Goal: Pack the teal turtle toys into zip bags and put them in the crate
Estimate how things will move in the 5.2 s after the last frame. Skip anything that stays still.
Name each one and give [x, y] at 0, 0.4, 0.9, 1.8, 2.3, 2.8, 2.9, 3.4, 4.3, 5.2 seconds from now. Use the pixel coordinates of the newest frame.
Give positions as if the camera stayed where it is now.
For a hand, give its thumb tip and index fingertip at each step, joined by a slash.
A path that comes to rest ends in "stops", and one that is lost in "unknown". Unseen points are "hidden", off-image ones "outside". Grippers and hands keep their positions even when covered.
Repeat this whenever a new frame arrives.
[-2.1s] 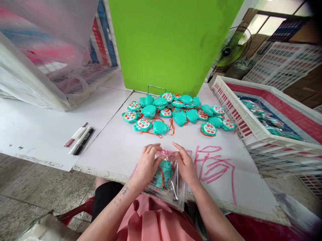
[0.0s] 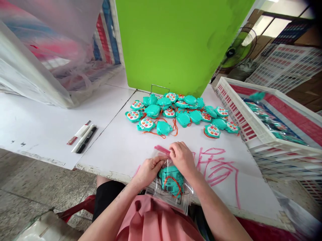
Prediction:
teal turtle toy in clear bag: [172, 179] [171, 177] [173, 178] [178, 176] [178, 177] [302, 106] outside hidden hidden hidden
teal turtle toy: [164, 128] [164, 128] [164, 128] [164, 128] [164, 128] [164, 128] [164, 128] [164, 128] [164, 128] [174, 140]
left hand: [164, 161]/[169, 159] [163, 160]/[167, 159] [165, 162]/[165, 163] [162, 167]/[168, 169] [163, 163]/[167, 157] [164, 163]/[168, 159] [164, 163]/[167, 160] [164, 164]/[168, 162] [163, 164]/[168, 163] [166, 167]/[169, 165]
right hand: [175, 150]/[170, 150] [224, 150]/[219, 147] [205, 158]/[198, 154] [194, 157]/[190, 159] [192, 164]/[192, 171] [283, 135]/[287, 130] [257, 136]/[255, 129] [192, 139]/[193, 130] [184, 126]/[181, 127] [171, 144]/[176, 137]

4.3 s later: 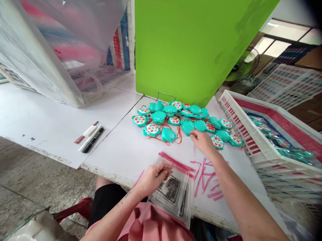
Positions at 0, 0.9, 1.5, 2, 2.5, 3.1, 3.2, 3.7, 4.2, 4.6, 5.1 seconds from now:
teal turtle toy: [168, 135] [179, 147] [191, 155] [193, 155] [188, 158] [180, 157] [177, 159] [174, 165] [174, 169] [171, 182] [175, 179]
clear zip bag: [172, 187] [172, 187] [172, 187] [171, 185] [173, 186] [173, 185] [173, 185] [171, 184] [171, 183] [172, 182] [173, 180]
left hand: [167, 171]/[172, 170] [170, 174]/[173, 172] [172, 176]/[172, 168] [174, 167]/[172, 167] [174, 166]/[174, 156] [179, 170]/[175, 169] [179, 170]/[177, 168] [177, 166]/[174, 165] [177, 166]/[174, 167] [173, 160]/[172, 156] [168, 160]/[166, 163]
right hand: [189, 134]/[186, 134] [175, 150]/[181, 144] [193, 154]/[195, 147] [195, 155]/[197, 149] [196, 159]/[193, 150] [183, 159]/[181, 153] [180, 161]/[176, 155] [183, 160]/[179, 154] [182, 161]/[178, 153] [185, 160]/[181, 153] [191, 158]/[188, 152]

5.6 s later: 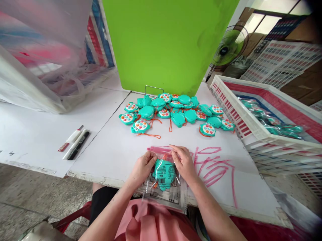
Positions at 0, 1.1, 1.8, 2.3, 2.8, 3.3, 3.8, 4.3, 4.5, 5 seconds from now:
teal turtle toy: [164, 173] [163, 177] [163, 177] [162, 178] [163, 178] [163, 179] stops
clear zip bag: [164, 175] [163, 178] [163, 179] [162, 179] stops
left hand: [157, 157]/[156, 161] [156, 158]/[160, 154] [156, 159]/[160, 153] [156, 159]/[160, 154] [156, 159]/[159, 153] [157, 160]/[161, 155] [157, 160]/[161, 154] [156, 161]/[161, 156] stops
right hand: [172, 152]/[168, 147] [165, 155]/[160, 148] [163, 157]/[158, 152] [163, 155]/[158, 147] [159, 154]/[152, 146] [158, 151]/[151, 147] [160, 153]/[157, 150] [158, 153]/[152, 151] [157, 153]/[152, 150] [160, 153]/[155, 150]

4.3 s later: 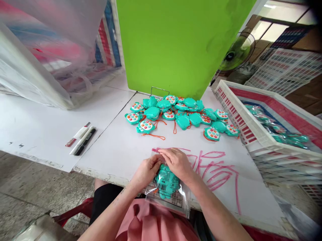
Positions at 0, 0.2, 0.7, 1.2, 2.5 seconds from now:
left hand: [161, 161]/[166, 157] [161, 162]/[166, 156] [161, 162]/[166, 158] [161, 162]/[166, 156] [158, 159]/[158, 162]
right hand: [163, 154]/[158, 151] [162, 154]/[157, 150] [165, 154]/[160, 151] [170, 153]/[167, 154] [180, 159]/[179, 151]

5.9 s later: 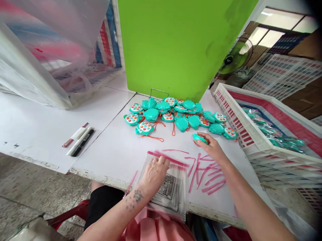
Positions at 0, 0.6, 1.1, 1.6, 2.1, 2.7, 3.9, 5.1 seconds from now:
teal turtle toy: [200, 139] [185, 160] [183, 169] [176, 156] [169, 168] [170, 185] [170, 181] [173, 183]
left hand: [166, 168]/[166, 167] [169, 164]/[169, 158] [168, 163]/[168, 161] [171, 169]/[174, 168] [171, 165]/[171, 165] [171, 164]/[170, 166] [164, 162]/[167, 161] [165, 163]/[168, 162]
right hand: [198, 141]/[198, 134] [187, 164]/[187, 151] [186, 168]/[182, 159] [180, 157]/[180, 146] [181, 153]/[177, 150] [182, 158]/[178, 149] [165, 158]/[157, 149] [227, 170]/[219, 164]

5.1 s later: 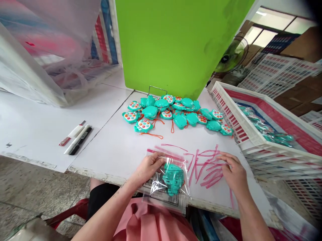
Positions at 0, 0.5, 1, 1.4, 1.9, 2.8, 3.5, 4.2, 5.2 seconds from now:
teal turtle toy: [180, 120] [180, 120] [180, 120] [180, 120] [180, 120] [180, 120] [180, 120] [174, 145] [172, 157]
left hand: [165, 159]/[167, 158] [164, 157]/[163, 161] [163, 157]/[165, 156] [162, 156]/[164, 156] [158, 157]/[158, 162] [162, 156]/[161, 161] [164, 158]/[164, 159] [164, 158]/[164, 152] [167, 164]/[164, 150]
right hand: [223, 164]/[216, 159] [181, 156]/[182, 153] [185, 157]/[182, 155] [187, 161]/[183, 158] [190, 157]/[185, 158] [185, 160]/[189, 168] [191, 120]/[193, 114] [179, 140]/[180, 137] [173, 154]/[174, 147]

